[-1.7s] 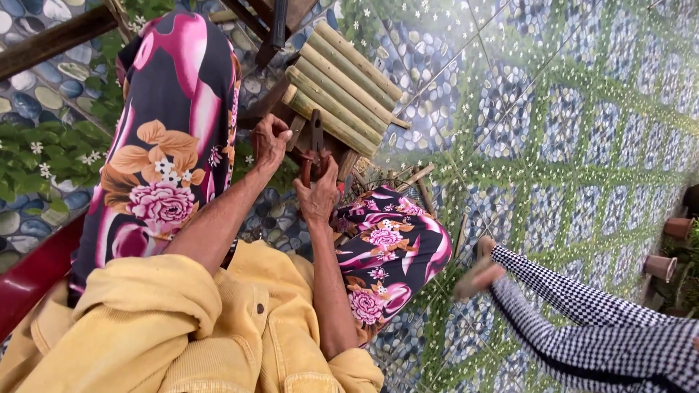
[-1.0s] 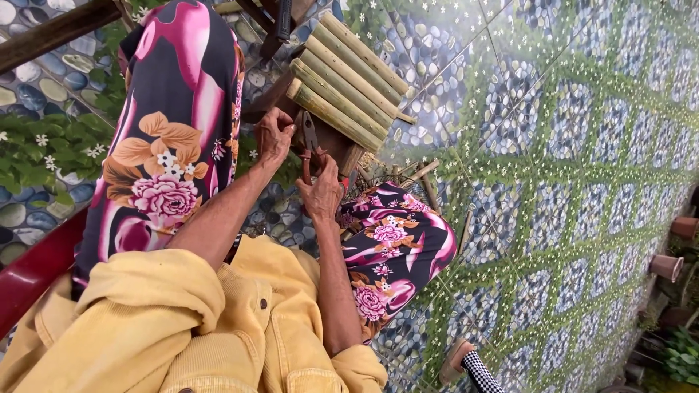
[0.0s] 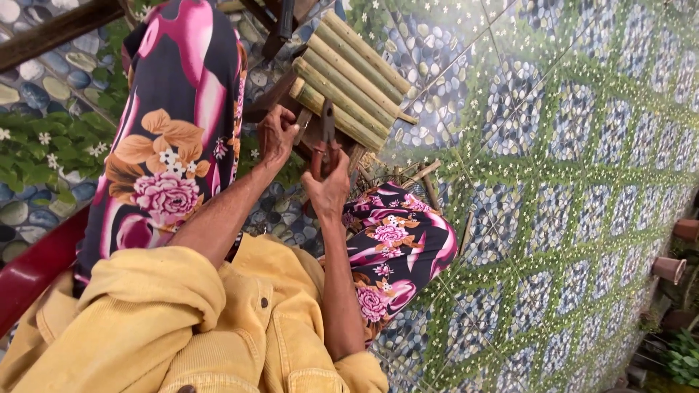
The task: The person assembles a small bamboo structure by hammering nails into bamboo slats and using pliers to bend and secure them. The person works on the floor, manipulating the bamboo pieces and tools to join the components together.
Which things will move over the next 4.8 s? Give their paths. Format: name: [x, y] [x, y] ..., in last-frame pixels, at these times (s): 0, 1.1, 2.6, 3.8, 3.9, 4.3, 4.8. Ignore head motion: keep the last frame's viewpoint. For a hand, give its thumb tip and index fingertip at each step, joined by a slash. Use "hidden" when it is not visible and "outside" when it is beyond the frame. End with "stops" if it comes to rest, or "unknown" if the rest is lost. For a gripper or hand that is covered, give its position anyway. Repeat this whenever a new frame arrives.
red-handled pliers: [327, 140] [331, 171] [316, 154] stops
right hand: [307, 175]/[334, 150] [318, 199]/[331, 167] [301, 185]/[321, 167] stops

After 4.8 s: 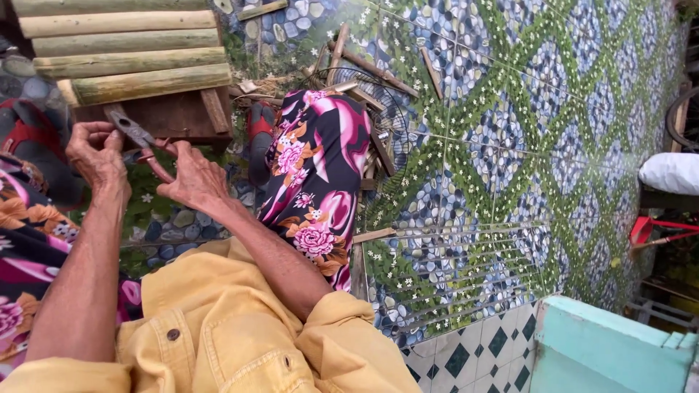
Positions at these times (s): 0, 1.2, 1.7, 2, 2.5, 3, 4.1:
red-handled pliers: [146, 145] [137, 130] [140, 125] [138, 126] [148, 133] [153, 131] [148, 128]
left hand: [115, 132]/[110, 129] [127, 127]/[110, 124] stops
right hand: [161, 189]/[174, 149] [170, 172]/[159, 126] [171, 168]/[159, 122] [170, 168]/[158, 123] [174, 172]/[164, 128] stops

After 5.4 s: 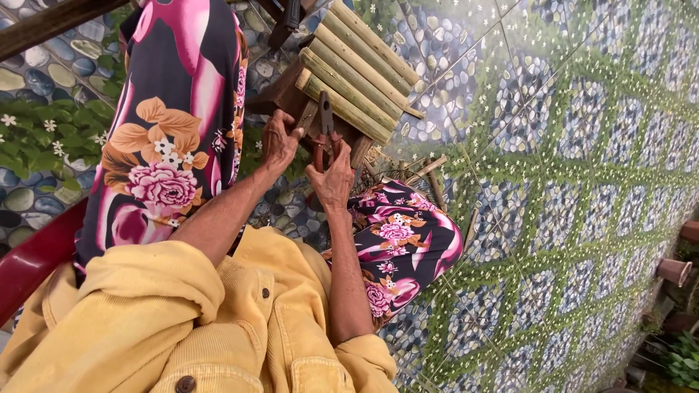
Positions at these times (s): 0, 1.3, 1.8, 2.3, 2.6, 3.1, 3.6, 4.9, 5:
red-handled pliers: [327, 131] [318, 139] [317, 137] [338, 134] [341, 137] [360, 128] [378, 123] [398, 119] [399, 120]
left hand: [299, 130]/[291, 122] [296, 128]/[292, 124] [297, 128]/[290, 123] [297, 126]/[290, 122] [302, 126]/[294, 117] [311, 119]/[305, 116] [307, 112]/[301, 114] stops
right hand: [312, 168]/[335, 141] [307, 173]/[329, 146] [309, 170]/[333, 142] [316, 163]/[348, 139] [318, 165]/[349, 145] [327, 161]/[360, 141] [347, 158]/[378, 135] [365, 148]/[395, 131] [365, 147]/[394, 131]

